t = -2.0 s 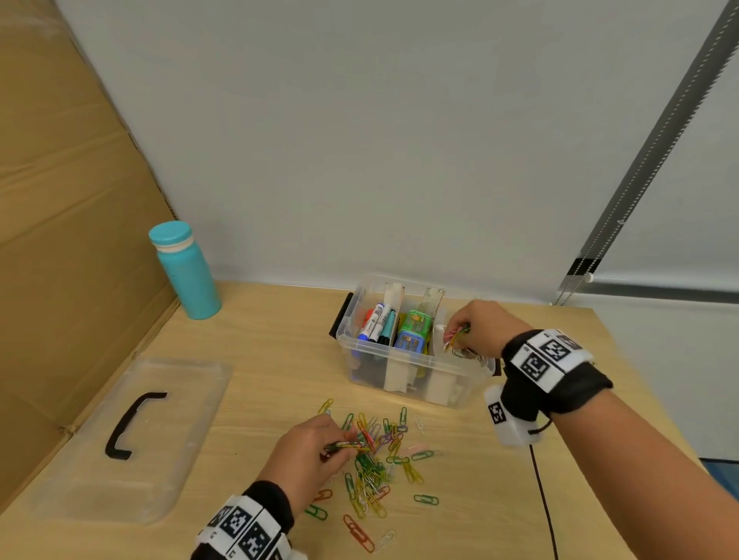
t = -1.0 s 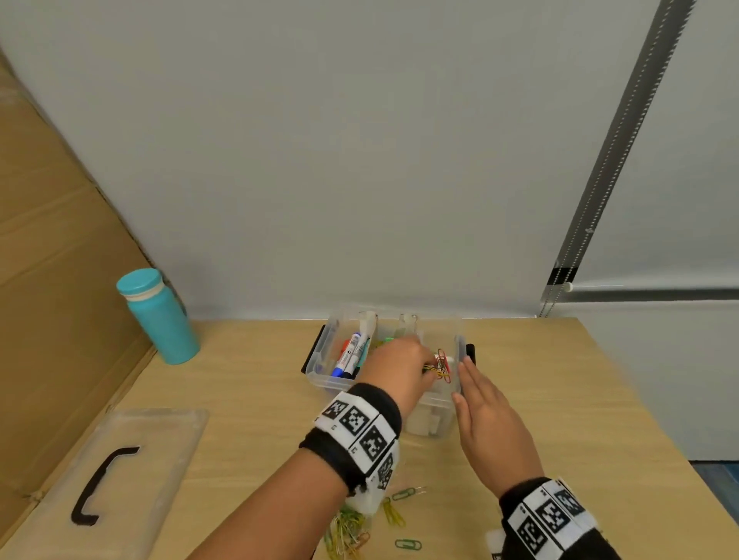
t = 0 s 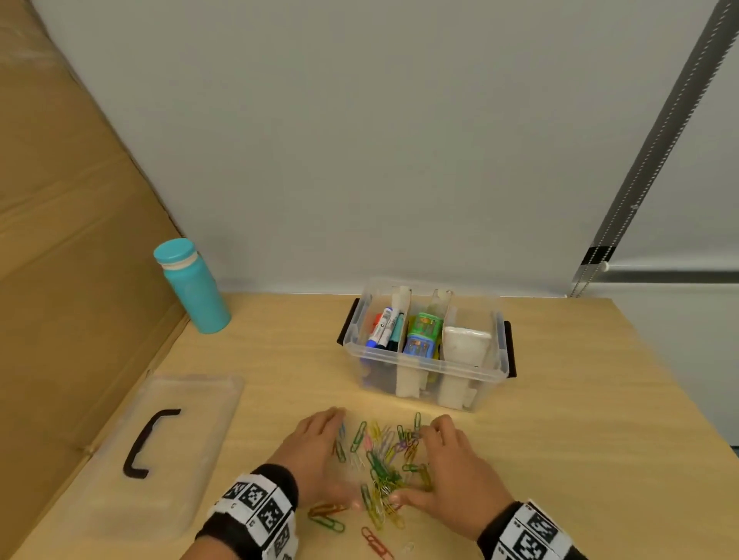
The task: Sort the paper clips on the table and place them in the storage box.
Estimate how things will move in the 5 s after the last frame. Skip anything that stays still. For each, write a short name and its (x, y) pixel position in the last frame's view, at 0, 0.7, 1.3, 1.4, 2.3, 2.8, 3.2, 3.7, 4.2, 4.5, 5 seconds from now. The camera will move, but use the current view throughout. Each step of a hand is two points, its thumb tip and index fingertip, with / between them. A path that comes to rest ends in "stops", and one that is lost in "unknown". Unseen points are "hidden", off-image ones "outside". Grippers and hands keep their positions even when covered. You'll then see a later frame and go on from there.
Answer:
bunch of colored paper clips: (379, 466) (366, 461) (367, 453) (367, 450) (346, 436) (356, 431) (467, 332) hidden hidden hidden hidden
bunch of colored paper clips: (402, 445) (391, 461) (401, 453) (404, 448) (467, 338) hidden hidden hidden hidden hidden hidden
bunch of colored paper clips: hidden hidden hidden hidden (329, 514) (329, 514) (329, 514) (329, 514) (329, 514) (347, 479) (358, 463)
left hand: (369, 508)/(345, 406) (367, 470)/(379, 441) (379, 465)/(377, 445) (380, 463)/(378, 447) (363, 448)/(360, 442) (373, 444)/(372, 437) (482, 342)/(476, 329) (440, 342)/(452, 331) (339, 546)/(341, 467) (351, 487)/(355, 468) (346, 462)/(359, 442)
right hand: (389, 494)/(410, 427) (390, 466)/(378, 446) (408, 462)/(389, 452) (412, 460)/(399, 449) (477, 338)/(462, 332) (488, 346)/(480, 332) (491, 376)/(488, 347) (487, 388)/(503, 347) (395, 523)/(422, 432) (391, 473)/(394, 445) (409, 459)/(394, 434)

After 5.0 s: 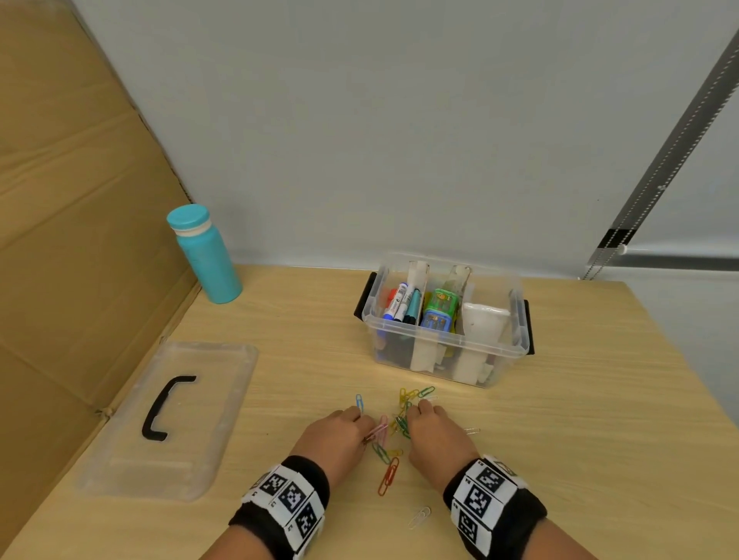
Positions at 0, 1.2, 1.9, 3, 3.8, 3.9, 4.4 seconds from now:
bunch of colored paper clips: (374, 432) (361, 440) (322, 408) (323, 398) (359, 400) (359, 400) (339, 404)
left hand: (362, 431)/(374, 412) (367, 437)/(363, 430) (322, 389)/(332, 391) (327, 386)/(331, 387) (356, 401)/(348, 401) (356, 401)/(349, 402) (354, 403)/(351, 415)
right hand: (424, 430)/(408, 406) (427, 430)/(423, 425) (437, 408)/(426, 422) (428, 397)/(426, 412) (407, 409)/(409, 386) (410, 414)/(408, 385) (485, 318)/(484, 320)

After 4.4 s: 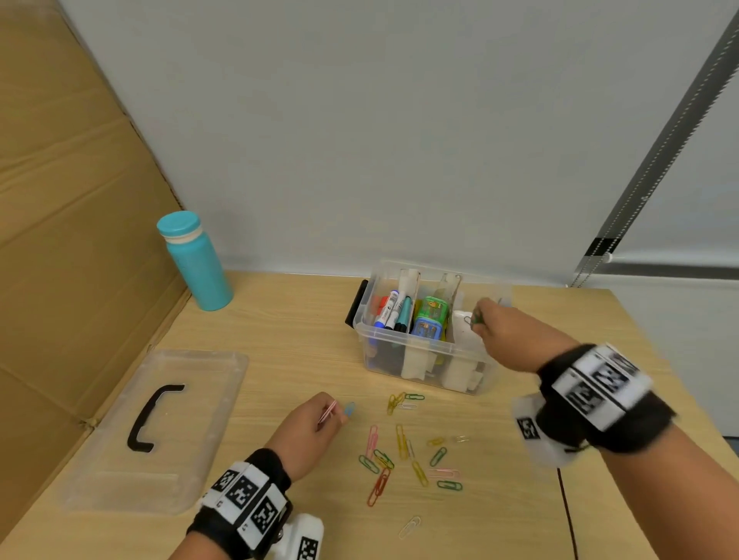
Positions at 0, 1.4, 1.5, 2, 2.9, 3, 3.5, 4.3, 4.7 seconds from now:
bunch of colored paper clips: (378, 468) (378, 468) (378, 467) (379, 463) (347, 429) (342, 431) (345, 437) (351, 447) (390, 468)
bunch of colored paper clips: (443, 468) (443, 468) (443, 468) (438, 468) (463, 437) (466, 448) (457, 456) (443, 470) (415, 509)
left hand: (344, 411)/(341, 424) (481, 325)/(491, 320) (446, 360)/(452, 353) (386, 480)/(386, 431) (354, 420)/(366, 415) (343, 421)/(351, 413) (355, 456)/(348, 450) (353, 451)/(359, 435) (394, 471)/(396, 457)
right hand: (474, 326)/(473, 327) (493, 378)/(518, 331) (495, 398)/(524, 357) (457, 483)/(430, 449) (462, 438)/(449, 425) (463, 432)/(455, 431) (423, 472)/(429, 470) (428, 470)/(420, 489) (412, 522)/(408, 506)

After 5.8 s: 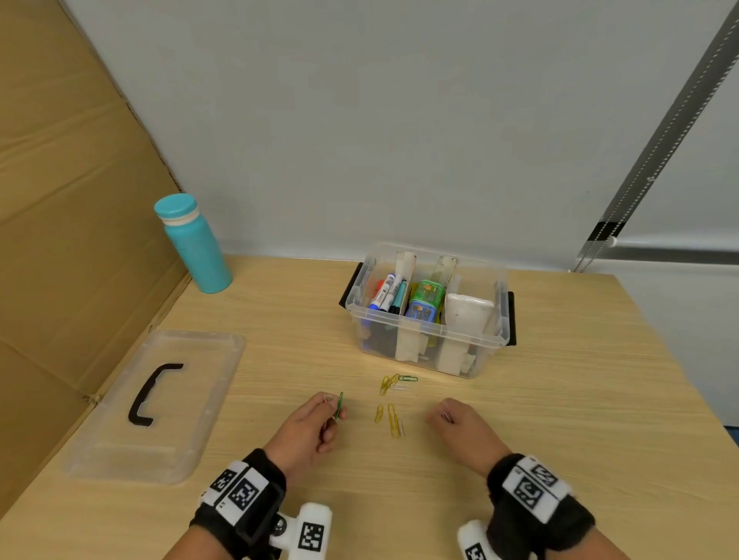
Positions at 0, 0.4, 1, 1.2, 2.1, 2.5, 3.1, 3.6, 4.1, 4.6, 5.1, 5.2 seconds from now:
bunch of colored paper clips: (335, 411) (318, 417) hidden hidden (351, 394) (327, 405) (392, 378) (380, 386) (329, 384) (330, 383) (344, 378) (341, 379)
bunch of colored paper clips: (460, 422) (453, 420) (444, 418) (442, 402) (445, 406) (400, 386) (441, 399) (407, 372) hidden hidden hidden hidden
left hand: (335, 403)/(341, 413) (321, 407)/(339, 389) (362, 407)/(361, 411) (388, 407)/(367, 397) (350, 386)/(359, 396) (328, 387)/(341, 385) (391, 380)/(377, 374) (373, 387)/(366, 378) (333, 390)/(328, 396) (333, 388)/(328, 397) (349, 383)/(344, 392) (346, 384)/(342, 393)
right hand: (431, 410)/(433, 424) (409, 420)/(405, 402) (433, 389)/(430, 411) (431, 405)/(421, 417) (433, 386)/(428, 400) (401, 381)/(401, 373) (433, 387)/(433, 397) (412, 367)/(416, 385) (412, 380)/(411, 372) (427, 385)/(428, 395) (463, 298)/(468, 297) (456, 310)/(460, 307)

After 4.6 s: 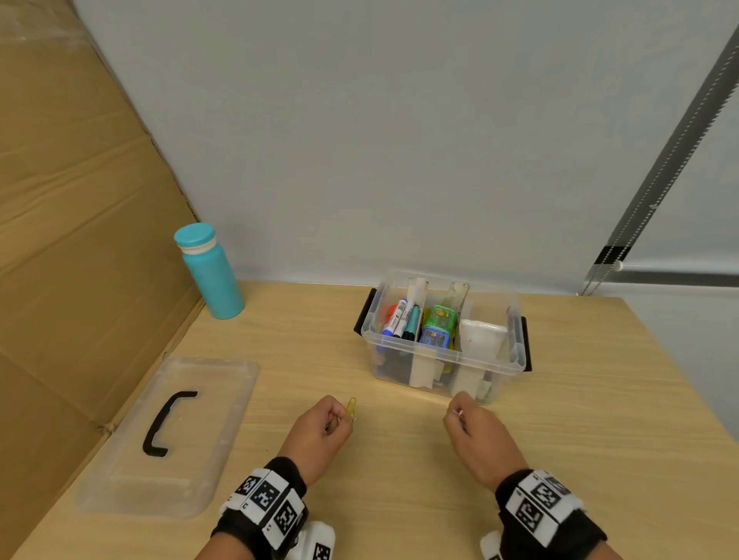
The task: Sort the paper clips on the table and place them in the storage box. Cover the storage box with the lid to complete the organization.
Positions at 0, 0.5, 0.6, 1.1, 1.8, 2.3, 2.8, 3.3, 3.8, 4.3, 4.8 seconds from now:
clear plastic lid with black handle: (171, 433) (171, 433) (171, 433) (171, 433) (171, 433) (171, 433) (171, 433) (171, 433) (196, 428) (244, 427) (296, 387)
bunch of colored paper clips: (346, 411) (361, 406) (358, 407) (354, 412) (488, 329) hidden hidden hidden hidden hidden hidden
left hand: (350, 417)/(344, 425) (366, 411)/(362, 421) (364, 412)/(359, 422) (360, 416)/(356, 429) (486, 332)/(482, 333) (492, 345)/(477, 345) (493, 346)/(499, 327) (232, 390)/(225, 368) (182, 405)/(155, 385) (213, 396)/(193, 365) (287, 332)/(290, 293)
right hand: (444, 413)/(446, 423) (478, 325)/(482, 323) (471, 337)/(473, 333) (468, 330)/(469, 347) (510, 347)/(516, 313) (518, 348)/(516, 312) (515, 349)/(514, 316) (401, 372)/(400, 338) (237, 410)/(254, 378) (285, 406)/(296, 365) (326, 333)/(344, 307)

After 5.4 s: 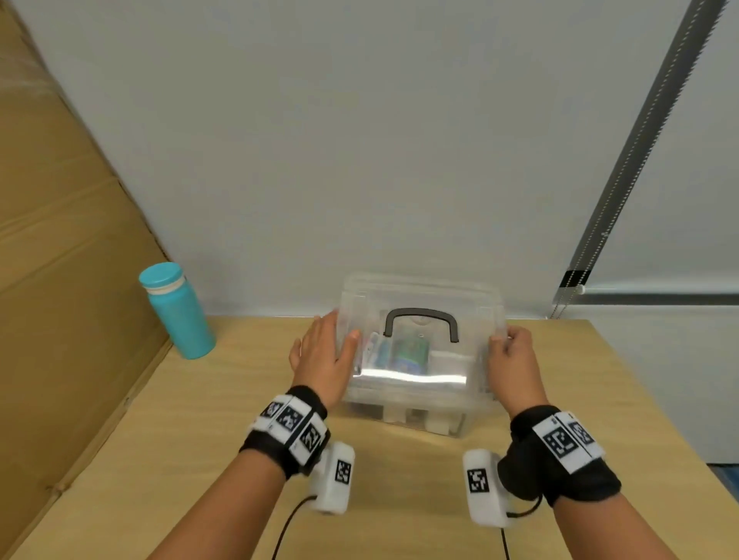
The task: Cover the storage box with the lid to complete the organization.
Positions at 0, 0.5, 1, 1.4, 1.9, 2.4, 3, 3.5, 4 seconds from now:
clear plastic lid with black handle: (420, 341) (415, 354) (404, 360) stops
left hand: (355, 329)/(343, 309) (360, 335)/(355, 320) (349, 351)/(338, 329) (372, 360)/(315, 347) (375, 364)/(314, 330) (380, 362)/(338, 334) (383, 357)/(339, 332) (377, 359)/(345, 329) (378, 357)/(346, 333)
right hand: (494, 334)/(497, 328) (477, 349)/(483, 334) (471, 350)/(467, 344) (463, 351)/(474, 335) (441, 345)/(470, 329) (442, 347)/(468, 329) (430, 346)/(478, 353) (434, 350)/(466, 333) (436, 350)/(467, 330)

